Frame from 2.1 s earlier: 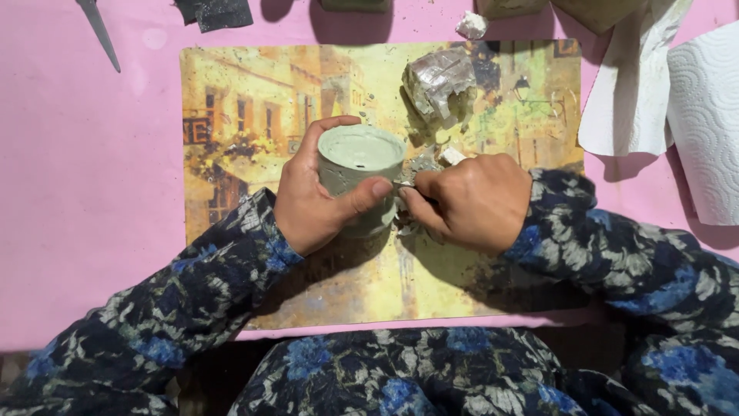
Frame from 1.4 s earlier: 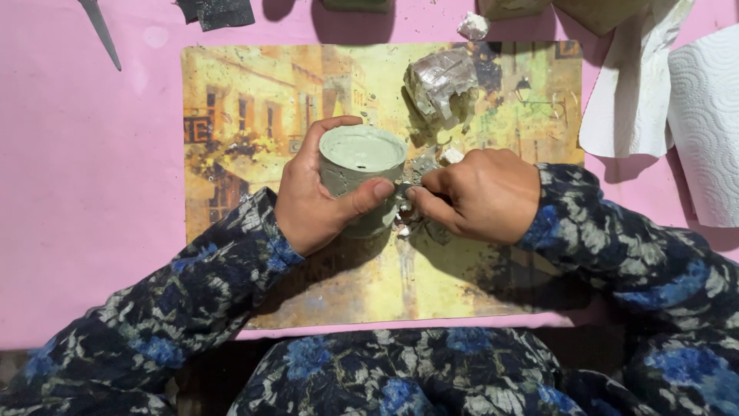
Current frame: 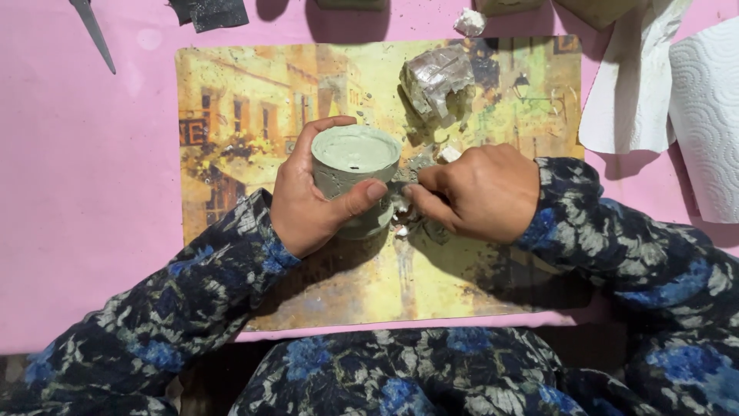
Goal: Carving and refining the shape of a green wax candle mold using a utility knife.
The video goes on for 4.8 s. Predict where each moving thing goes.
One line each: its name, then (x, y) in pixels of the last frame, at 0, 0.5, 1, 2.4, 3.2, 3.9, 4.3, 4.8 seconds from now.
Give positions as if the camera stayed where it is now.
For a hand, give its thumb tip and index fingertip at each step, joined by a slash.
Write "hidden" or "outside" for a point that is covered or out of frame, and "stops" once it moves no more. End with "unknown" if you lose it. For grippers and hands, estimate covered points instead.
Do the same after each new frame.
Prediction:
red utility knife: (402, 186) (403, 188) (404, 161) (405, 169) (413, 174) (422, 178) (405, 182) (415, 192)
left hand: (379, 191)/(351, 123) (379, 191)/(353, 124) (363, 170)/(348, 121) (376, 185)/(352, 123) (369, 185)/(398, 147) (357, 190)/(350, 113) (369, 196)/(359, 124) (346, 179)/(357, 123)
right hand: (412, 189)/(442, 199) (413, 194)/(443, 200) (407, 169)/(447, 169) (404, 179)/(436, 187) (436, 194)/(459, 194) (438, 188)/(471, 192) (418, 199)/(442, 206) (422, 212)/(442, 214)

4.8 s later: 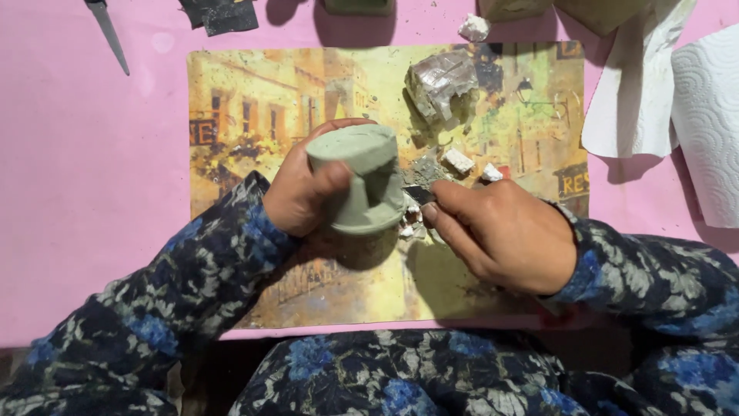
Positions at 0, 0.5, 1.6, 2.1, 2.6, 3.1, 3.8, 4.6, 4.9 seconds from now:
green cylindrical candle mold: (358, 179) (340, 197) (345, 172) stops
red utility knife: (421, 195) (427, 191) (410, 200) (498, 278) (396, 198) (390, 197) (390, 196) (391, 198) (396, 197)
left hand: (354, 181)/(366, 127) (289, 113)/(386, 170) (383, 231)/(323, 130) (382, 224)/(321, 128) (361, 224)/(331, 122) (367, 221)/(333, 122) (371, 216)/(330, 121) (370, 214)/(331, 121) (362, 207)/(330, 120)
right hand: (428, 215)/(448, 217) (433, 207)/(458, 224) (407, 226)/(423, 222) (418, 197)/(437, 215) (402, 223)/(413, 213) (400, 226)/(412, 215) (395, 219)/(410, 214) (399, 225)/(412, 214) (408, 230)/(422, 223)

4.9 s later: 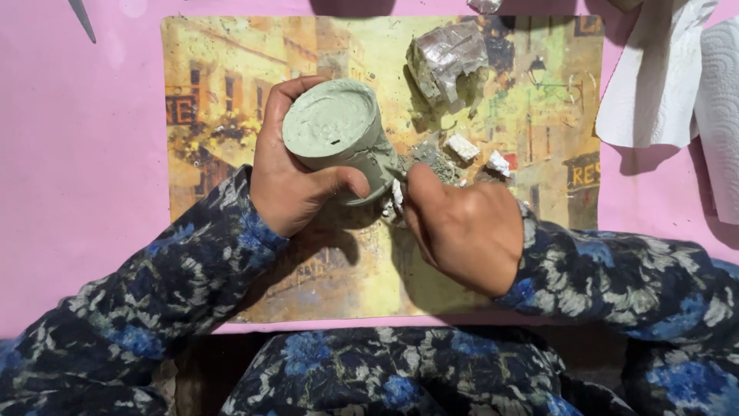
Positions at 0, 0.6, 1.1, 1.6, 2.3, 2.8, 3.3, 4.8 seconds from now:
red utility knife: (396, 173) (391, 180) (391, 174) (390, 180) (391, 169) (396, 172) (446, 213) (487, 223)
left hand: (360, 185)/(324, 84) (368, 194)/(326, 86) (364, 190)/(327, 85) (366, 194)/(326, 86) (369, 192)/(327, 85) (362, 186)/(325, 85) (354, 202)/(341, 93) (362, 205)/(309, 53)
right hand: (408, 208)/(424, 202) (400, 208)/(415, 197) (398, 203)/(415, 196) (400, 209)/(414, 198) (397, 197)/(412, 188) (405, 205)/(421, 196) (386, 191)/(379, 165) (428, 136)/(431, 169)

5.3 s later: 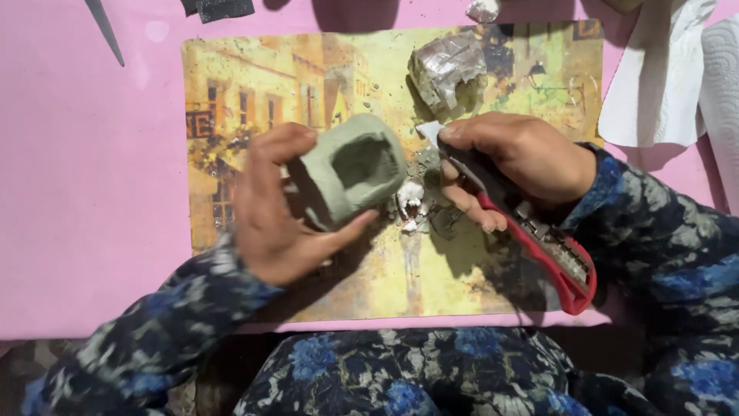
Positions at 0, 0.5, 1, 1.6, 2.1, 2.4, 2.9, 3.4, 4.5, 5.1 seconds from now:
green cylindrical candle mold: (350, 171) (376, 188) (367, 201) (369, 219) stops
red utility knife: (514, 217) (443, 187) (429, 203) (417, 201) (415, 206) (413, 207) (412, 205) (412, 205) (413, 212) (406, 215)
left hand: (370, 211)/(317, 142) (389, 235)/(363, 169) (387, 277)/(360, 144) (399, 280)/(370, 165) (403, 277)/(374, 164) stops
right hand: (453, 127)/(452, 178) (446, 185)/(472, 209) (441, 208)/(467, 216) (425, 206)/(450, 211) (422, 212)/(448, 216) (421, 212)/(443, 217) (419, 210)/(441, 216) (420, 212)/(443, 217) (418, 217)/(441, 223) (412, 220)/(439, 225)

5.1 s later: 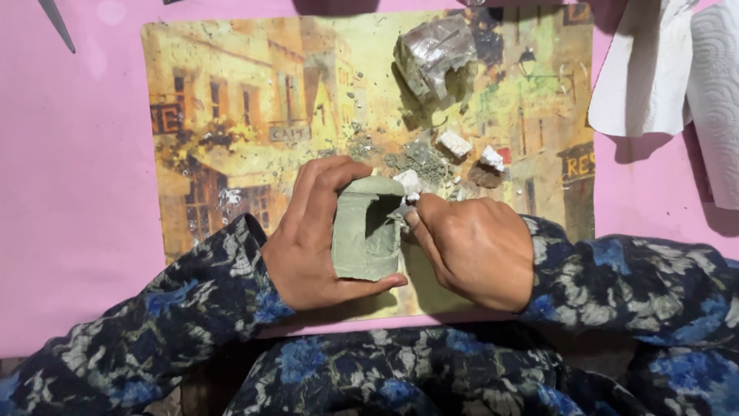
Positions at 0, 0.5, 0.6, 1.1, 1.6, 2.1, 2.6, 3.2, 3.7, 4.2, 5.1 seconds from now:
red utility knife: (400, 214) (395, 215) (397, 217) (394, 215) (412, 205) (395, 207) (394, 215) (405, 222) (400, 212) (402, 208) (398, 219)

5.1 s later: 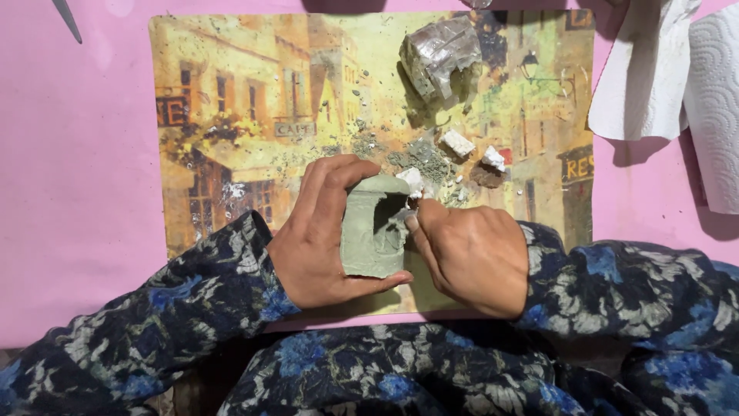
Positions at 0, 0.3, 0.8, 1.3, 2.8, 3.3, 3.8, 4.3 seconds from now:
left hand: (408, 276)/(371, 165) (409, 277)/(372, 166) (409, 280)/(375, 168) (409, 272)/(367, 167) (368, 250)/(376, 150) (373, 254)/(376, 154) (372, 256)/(374, 156) (366, 256)/(375, 159)
right hand: (410, 225)/(436, 227) (414, 214)/(438, 217) (411, 222)/(434, 226) (411, 219)/(436, 220) (406, 224)/(430, 228) (397, 231)/(420, 235) (401, 232)/(426, 240) (404, 222)/(427, 226)

